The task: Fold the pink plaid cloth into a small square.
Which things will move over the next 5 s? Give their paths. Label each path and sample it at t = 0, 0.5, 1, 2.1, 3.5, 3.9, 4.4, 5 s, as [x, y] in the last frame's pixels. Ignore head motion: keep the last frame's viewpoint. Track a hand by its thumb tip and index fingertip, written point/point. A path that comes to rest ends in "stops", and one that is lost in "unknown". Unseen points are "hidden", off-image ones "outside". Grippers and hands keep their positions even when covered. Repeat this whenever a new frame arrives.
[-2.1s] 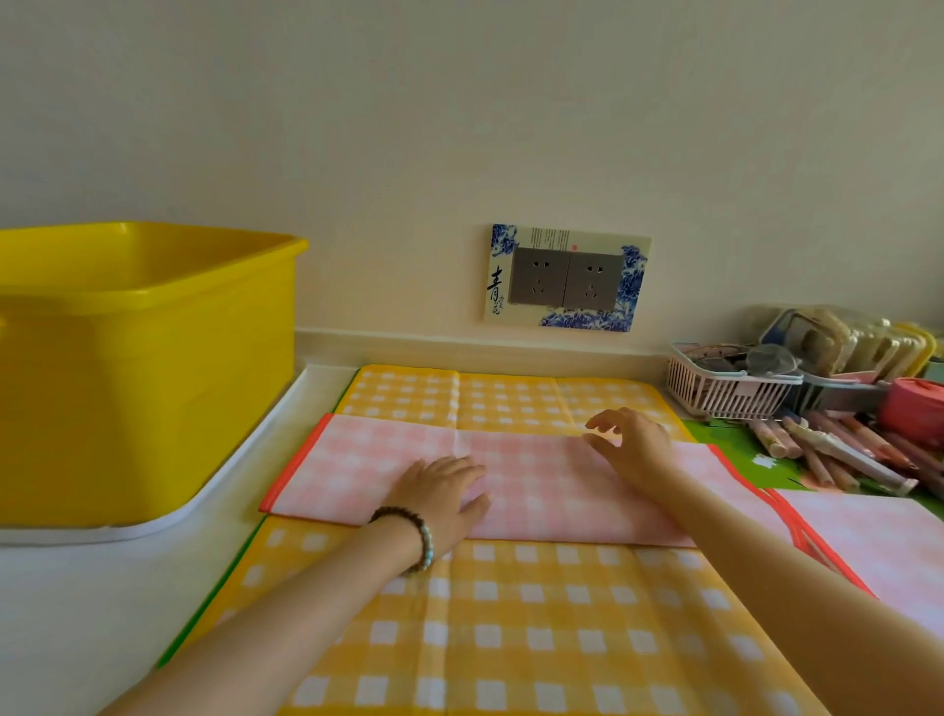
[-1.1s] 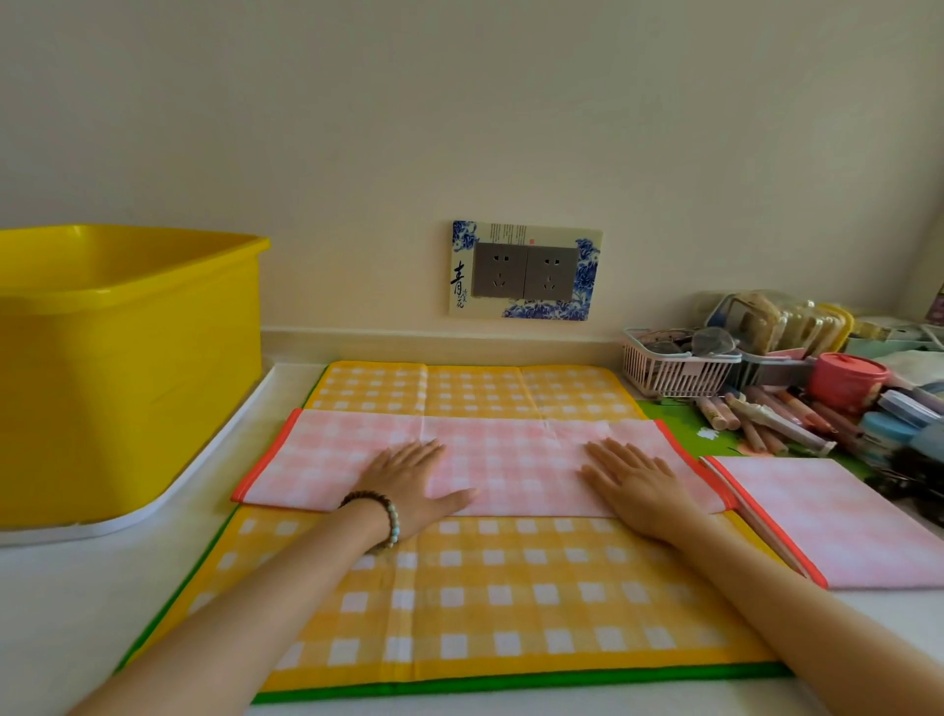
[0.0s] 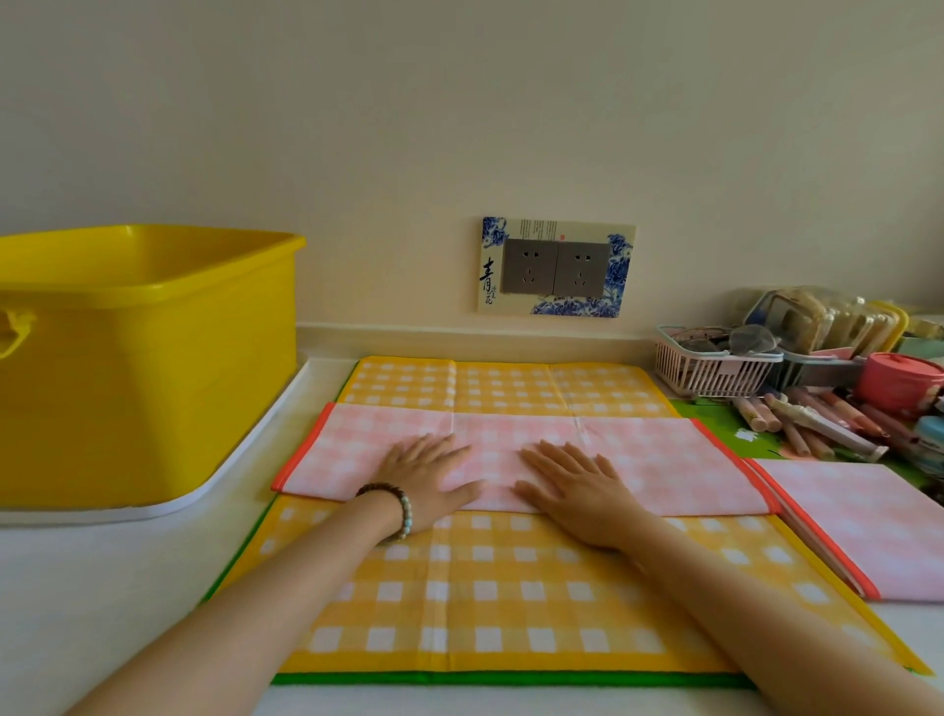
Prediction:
pink plaid cloth with red trim: [516, 461] [513, 460] [518, 460] [527, 484] [524, 483] [544, 436] [525, 439] [520, 440]
left hand: [488, 485]/[473, 441] [438, 443]/[413, 425] [533, 426]/[504, 415] [471, 426]/[452, 428] [464, 555]/[467, 496] [461, 497]/[460, 473] [469, 476]/[457, 443] [509, 505]/[522, 485]
right hand: [518, 483]/[521, 444] [551, 484]/[557, 442] [567, 459]/[566, 436] [544, 492]/[530, 462] [613, 540]/[572, 520] [594, 465]/[598, 485] [579, 460]/[598, 466] [550, 472]/[562, 423]

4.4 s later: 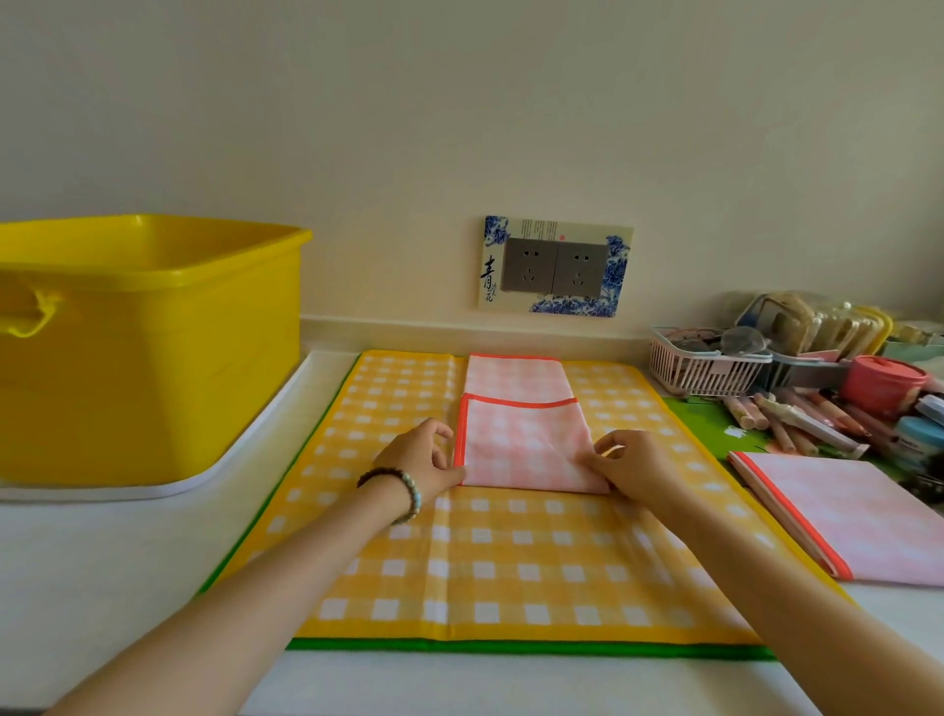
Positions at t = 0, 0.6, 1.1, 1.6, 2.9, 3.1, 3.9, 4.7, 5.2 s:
pink plaid cloth with red trim: [522, 431] [517, 430] [522, 429] [523, 430] [526, 490] [526, 494] [528, 414] [527, 441] [519, 444]
left hand: [467, 465]/[456, 433] [506, 491]/[518, 474] [497, 496]/[515, 476] [479, 492]/[493, 476] [426, 533]/[482, 546] [458, 537]/[498, 510] [468, 453]/[449, 460] [490, 426]/[487, 401] [490, 429]/[485, 405]
right hand: [573, 452]/[591, 458] [546, 460]/[558, 415] [542, 510]/[520, 475] [602, 512]/[578, 478] [620, 547]/[564, 498] [620, 532]/[557, 501] [580, 452]/[591, 453] [574, 435]/[590, 420] [503, 417]/[498, 396]

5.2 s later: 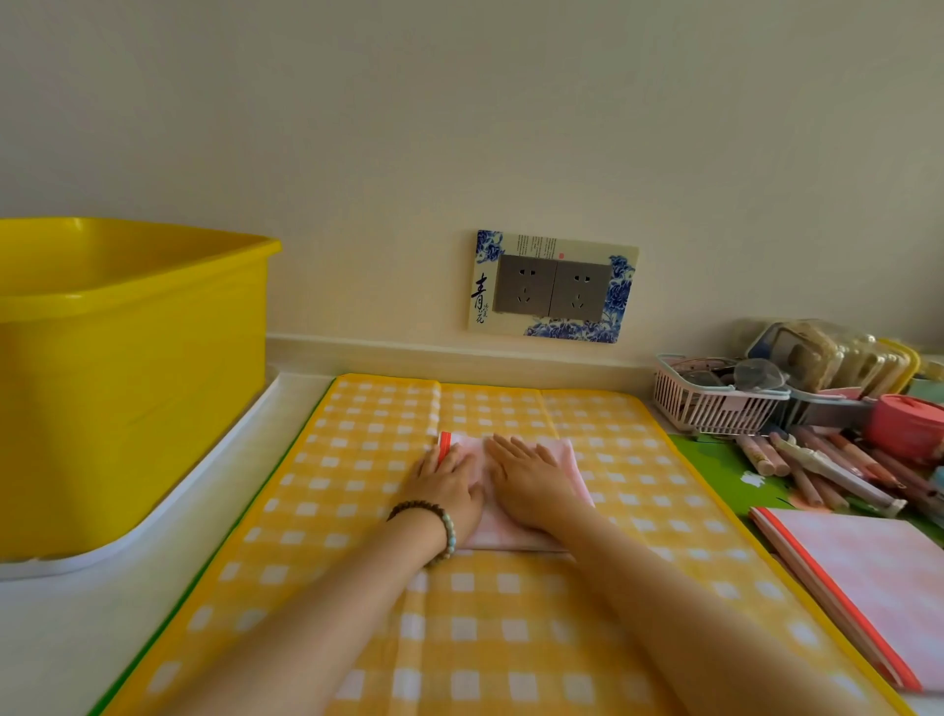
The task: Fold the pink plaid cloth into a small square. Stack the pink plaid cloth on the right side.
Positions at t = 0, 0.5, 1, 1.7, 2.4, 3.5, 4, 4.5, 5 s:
pink plaid cloth with red trim: [510, 492] [514, 490] [520, 485] [512, 489] [528, 482] [932, 534] [906, 577] stops
left hand: [477, 475]/[472, 443] [474, 479]/[470, 448] [457, 502]/[452, 463] [460, 499]/[451, 461] [466, 493]/[445, 455] [837, 524]/[821, 529] [827, 552]/[800, 556] [825, 537]/[766, 528] [660, 523]/[582, 478]
right hand: [493, 460]/[488, 433] [534, 469]/[553, 439] [475, 484]/[478, 452] [575, 499]/[587, 480] [565, 467]/[566, 476] outside outside/[940, 538] [942, 543]/outside [743, 498]/[738, 472]

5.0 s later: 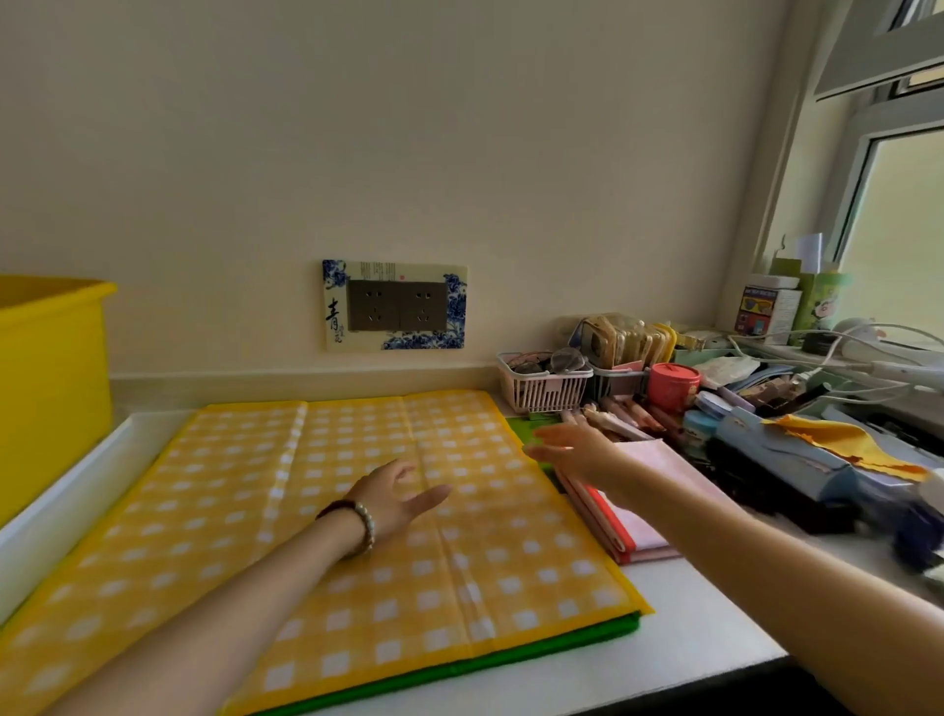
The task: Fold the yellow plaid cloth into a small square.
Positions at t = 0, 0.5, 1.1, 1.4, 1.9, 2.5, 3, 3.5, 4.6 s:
yellow plaid cloth: [347, 495] [347, 495] [339, 512] [340, 512] [357, 501] [367, 480] [352, 482] stops
left hand: [457, 477]/[418, 459] [257, 646]/[294, 538] [256, 699]/[289, 629] [223, 637]/[229, 655] [241, 511]/[187, 526] [307, 493]/[310, 475] [317, 518]/[309, 482] [329, 530]/[307, 483] [335, 538]/[307, 483]
right hand: [520, 449]/[529, 432] [368, 586]/[378, 525] [357, 699]/[339, 629] [407, 623]/[388, 617] [414, 497]/[419, 499] [410, 456]/[418, 455] [358, 464]/[363, 455] [365, 498]/[365, 471] [342, 531]/[344, 493]

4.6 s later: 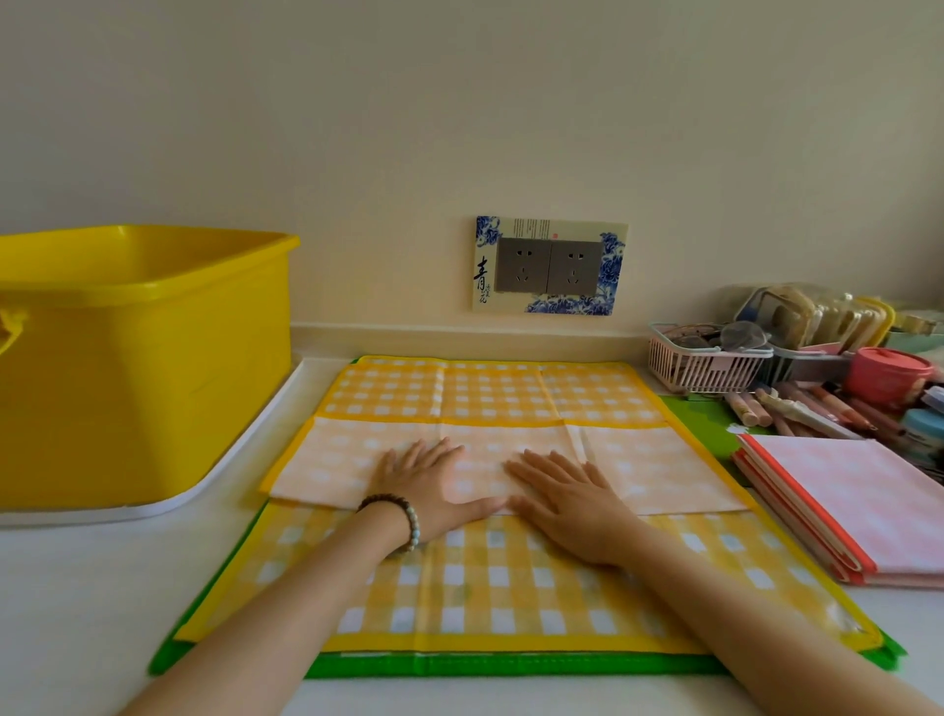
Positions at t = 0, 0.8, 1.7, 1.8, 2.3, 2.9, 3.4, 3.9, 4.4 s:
yellow plaid cloth: [499, 443] [499, 443] [500, 441] [500, 440] [525, 477] [519, 466] [513, 463] stops
left hand: [508, 502]/[465, 441] [412, 497]/[392, 450] [431, 470]/[440, 466] [428, 468]/[431, 473] [434, 460]/[419, 472] [481, 469]/[483, 434] [478, 473]/[471, 441] [475, 473]/[468, 440] [491, 488]/[468, 441]
right hand: [511, 494]/[505, 456] [514, 495]/[504, 455] [547, 500]/[527, 469] [576, 494]/[553, 478] [625, 482]/[624, 490] [577, 432]/[585, 436] [578, 416]/[576, 414] [497, 456]/[494, 438] [550, 474]/[556, 439]

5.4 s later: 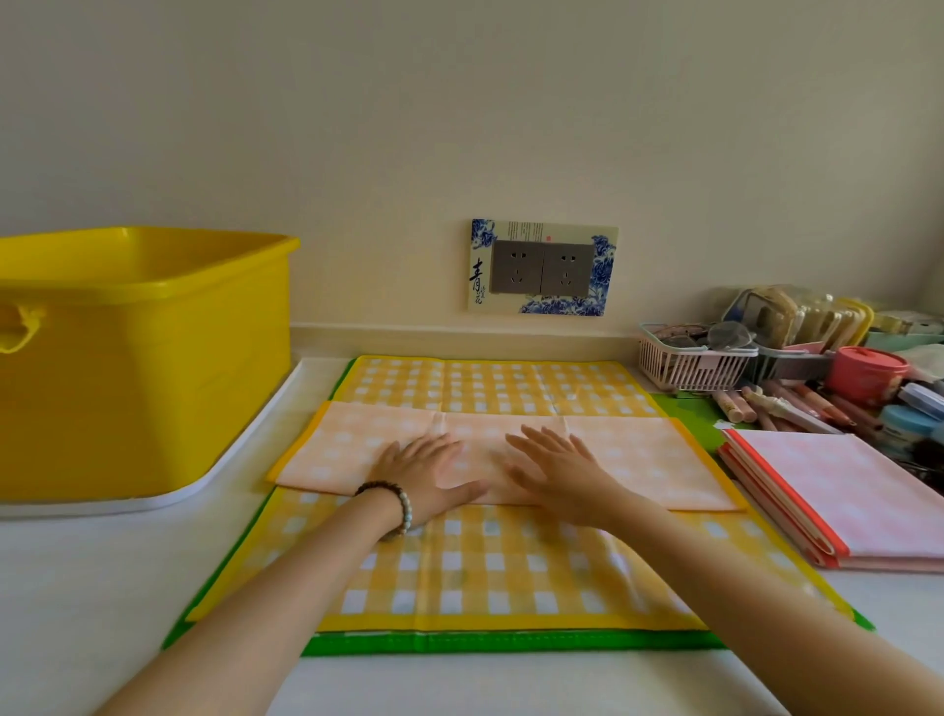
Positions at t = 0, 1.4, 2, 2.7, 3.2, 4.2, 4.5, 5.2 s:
yellow plaid cloth: [499, 458] [500, 461] [487, 473] [494, 473] [493, 474] [506, 428] [499, 414] [486, 428]
left hand: [491, 483]/[464, 438] [502, 430]/[479, 412] [484, 416]/[466, 409] [468, 463]/[442, 414] [432, 601]/[441, 482] [423, 462]/[430, 460] [448, 466]/[428, 440] [479, 496]/[491, 469]
right hand: [506, 464]/[506, 431] [522, 471]/[539, 410] [520, 457]/[529, 415] [501, 493]/[485, 460] [576, 493]/[535, 462] [558, 453]/[561, 469] [546, 436]/[554, 452] [534, 440]/[540, 412]

